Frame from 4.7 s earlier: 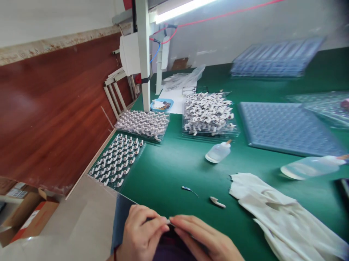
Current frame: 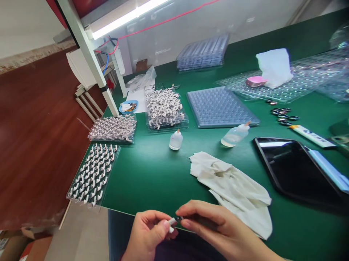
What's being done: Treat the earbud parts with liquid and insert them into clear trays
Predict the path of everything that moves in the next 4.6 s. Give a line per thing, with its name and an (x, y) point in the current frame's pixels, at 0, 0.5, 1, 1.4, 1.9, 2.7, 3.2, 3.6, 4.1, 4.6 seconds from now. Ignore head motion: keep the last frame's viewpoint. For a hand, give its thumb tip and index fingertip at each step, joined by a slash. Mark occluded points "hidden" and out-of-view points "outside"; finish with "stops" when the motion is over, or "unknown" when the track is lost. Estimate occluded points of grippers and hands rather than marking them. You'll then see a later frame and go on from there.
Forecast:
white earbud shell: (171, 223) (175, 225) (175, 225) (176, 226) (178, 225) (180, 227) (177, 227) (177, 228) (179, 229) (183, 232)
small earbud component with thin wire: (178, 218) (179, 220) (181, 221) (181, 221) (181, 218) hidden hidden (183, 223) (185, 225) hidden
left hand: (170, 222)/(173, 223) (173, 224)/(176, 223) (173, 223)/(175, 224) (173, 225)/(177, 224) (178, 230)/(181, 219) (179, 232)/(185, 220) (175, 230)/(182, 220) (176, 229)/(184, 229) (178, 229)/(186, 233) (181, 231)/(190, 243)
right hand: (180, 221)/(177, 223) (179, 222)/(173, 224) (182, 221)/(178, 223) (182, 221)/(179, 223) (189, 220)/(180, 218) (193, 224)/(180, 220) (191, 220)/(178, 213) (189, 220)/(183, 222) (190, 220)/(186, 229) (189, 226)/(182, 233)

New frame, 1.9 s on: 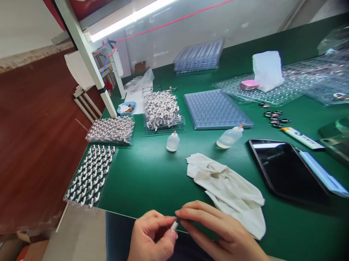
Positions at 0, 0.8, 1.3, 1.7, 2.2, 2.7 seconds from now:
white earbud shell: (174, 226) (177, 228) (173, 228) (174, 230) (176, 231) (179, 234)
small earbud component with thin wire: (178, 220) hidden hidden (179, 225) (181, 226) hidden
left hand: (175, 232)/(177, 220) (176, 234)/(181, 221) (172, 231)/(178, 221) (173, 230)/(180, 230) (174, 231)/(182, 234) (177, 232)/(186, 244)
right hand: (185, 221)/(176, 219) (189, 226)/(176, 222) (187, 222)/(175, 214) (186, 221)/(179, 224) (186, 222)/(182, 231) (185, 228)/(178, 235)

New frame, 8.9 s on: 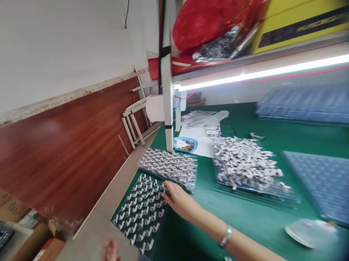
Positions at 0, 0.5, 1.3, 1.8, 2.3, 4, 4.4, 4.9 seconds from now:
clear tray filled with rows of earbuds: (142, 211) (144, 219) (150, 178) (163, 158) (162, 156) stops
stack of empty clear trays: (324, 185) (324, 185) (324, 185) (324, 185) (324, 185) outside hidden hidden
right hand: (162, 194)/(160, 185) (161, 191)/(162, 186) (174, 173)/(175, 171) (184, 161)/(187, 160) (227, 156)/(229, 155) outside outside outside

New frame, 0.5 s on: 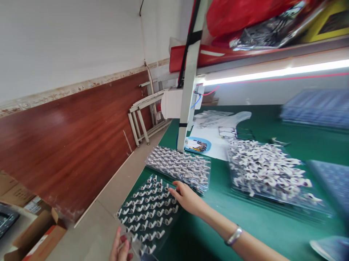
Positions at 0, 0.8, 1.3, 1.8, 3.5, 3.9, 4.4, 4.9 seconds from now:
clear tray filled with rows of earbuds: (149, 215) (159, 175) (173, 156) (172, 154) (175, 153) stops
right hand: (168, 189)/(169, 184) (187, 172)/(186, 170) (197, 161)/(199, 159) (247, 158)/(248, 157) outside outside outside outside

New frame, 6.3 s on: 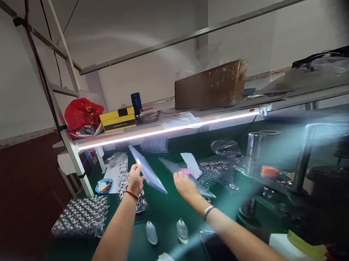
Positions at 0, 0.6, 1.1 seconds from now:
stack of empty clear trays: (148, 170) (156, 165) (160, 165)
single empty clear tray: (187, 178) (183, 198) (183, 198)
left hand: (140, 163)/(143, 164) (155, 166)/(156, 165) unknown
right hand: (173, 182)/(175, 177) (157, 170)/(156, 167) (161, 172)/(158, 170)

